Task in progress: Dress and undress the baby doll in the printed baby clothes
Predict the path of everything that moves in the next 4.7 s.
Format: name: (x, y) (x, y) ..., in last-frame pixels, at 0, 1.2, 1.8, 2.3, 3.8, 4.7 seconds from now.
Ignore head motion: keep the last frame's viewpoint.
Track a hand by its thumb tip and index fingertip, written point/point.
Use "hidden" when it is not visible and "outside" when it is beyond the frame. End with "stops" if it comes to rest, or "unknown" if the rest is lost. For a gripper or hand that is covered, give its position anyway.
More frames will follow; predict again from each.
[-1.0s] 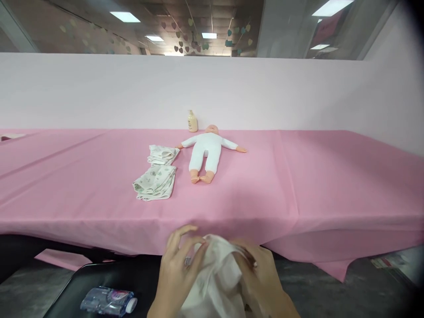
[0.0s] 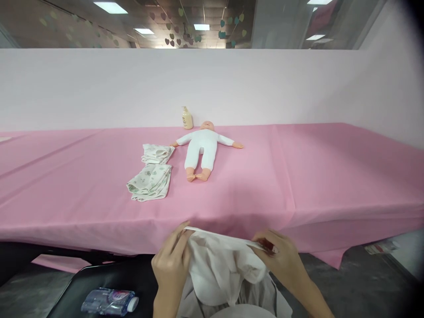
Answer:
green-print baby shirt: (224, 265) (230, 221) (253, 251) (248, 278) (237, 244) (234, 243)
left hand: (181, 240)/(192, 232) (187, 226)/(190, 196) (188, 237)/(191, 241) (218, 304)/(199, 307) (220, 207)/(223, 201) (225, 213)/(213, 223)
right hand: (257, 243)/(257, 248) (267, 193)/(257, 202) (289, 242)/(291, 250) (273, 271)/(274, 273) (257, 200)/(252, 209) (233, 213)/(247, 220)

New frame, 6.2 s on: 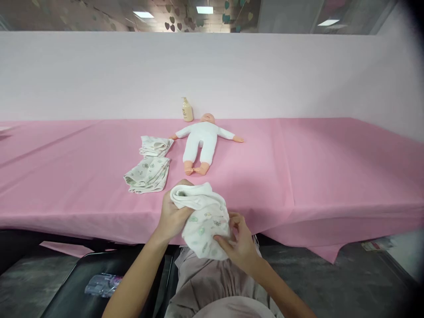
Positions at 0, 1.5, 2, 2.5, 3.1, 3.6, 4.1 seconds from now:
green-print baby shirt: (205, 221) (251, 237) (228, 249) (211, 257) (203, 250) (230, 264) (234, 261)
left hand: (201, 201)/(193, 199) (204, 214)/(203, 210) unknown
right hand: (218, 236)/(229, 229) (302, 210)/(304, 196) unknown

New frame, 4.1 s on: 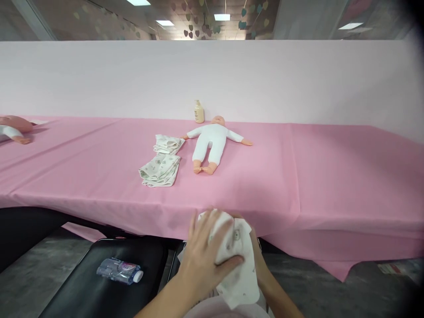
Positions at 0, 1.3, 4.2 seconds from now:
green-print baby shirt: (235, 256) (176, 198) (155, 163)
orange-print baby shirt: (169, 143) (169, 143) (261, 206)
left hand: (232, 251)/(230, 220) (173, 187)/(163, 181) (255, 269)/(261, 265)
right hand: (235, 235)/(232, 218) (215, 253)/(215, 226) (275, 212)/(267, 206)

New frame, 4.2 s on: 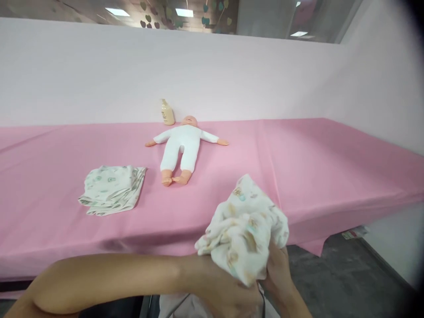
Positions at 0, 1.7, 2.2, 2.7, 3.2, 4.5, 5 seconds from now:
orange-print baby shirt: (242, 231) (290, 175) (290, 156) (228, 188) (212, 202) (180, 166) (229, 135)
orange-print baby pants: (268, 216) (289, 187) (298, 179) stops
baby doll with white body: (184, 141) hidden (172, 137) stops
right hand: (259, 225)/(250, 216) (283, 180)/(283, 172) (301, 136)/(294, 130) (252, 150)/(250, 142) (243, 147)/(235, 153) (259, 122)/(265, 119) unknown

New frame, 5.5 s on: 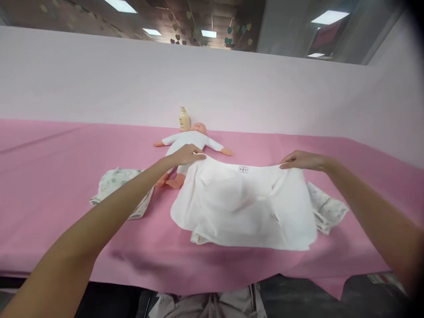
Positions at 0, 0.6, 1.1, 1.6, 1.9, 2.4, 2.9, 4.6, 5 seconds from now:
orange-print baby shirt: (244, 203) (231, 172) (233, 167) (234, 160) (234, 160) (234, 160) (234, 160) (208, 160) (205, 152)
baby doll with white body: (189, 143) (189, 143) (189, 143) (189, 146) (193, 131) (237, 153) (237, 160) (238, 160) (238, 164)
left hand: (205, 154)/(203, 154) (206, 151)/(206, 150) (203, 141)/(201, 136) unknown
right hand: (280, 167)/(283, 167) (255, 157)/(254, 158) unknown

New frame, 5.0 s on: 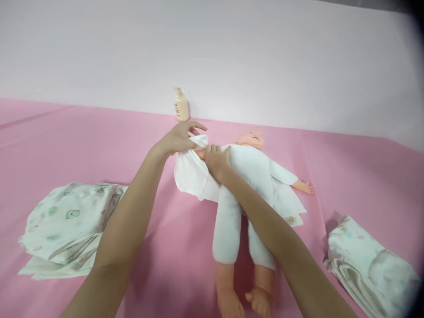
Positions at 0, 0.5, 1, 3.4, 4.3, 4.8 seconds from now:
orange-print baby shirt: (197, 174) (199, 180) (202, 183) hidden (203, 183) (197, 188)
baby doll with white body: (246, 178) (243, 180) (239, 178) (231, 198) (222, 192) (218, 190)
left hand: (198, 149)/(207, 132) (204, 154)/(201, 148) (211, 147)/(210, 153) (254, 179)/(262, 168) (255, 181)/(254, 142) (253, 153)/(247, 147)
right hand: (208, 154)/(207, 152) (251, 131)/(249, 129) (244, 145)/(245, 150) unknown

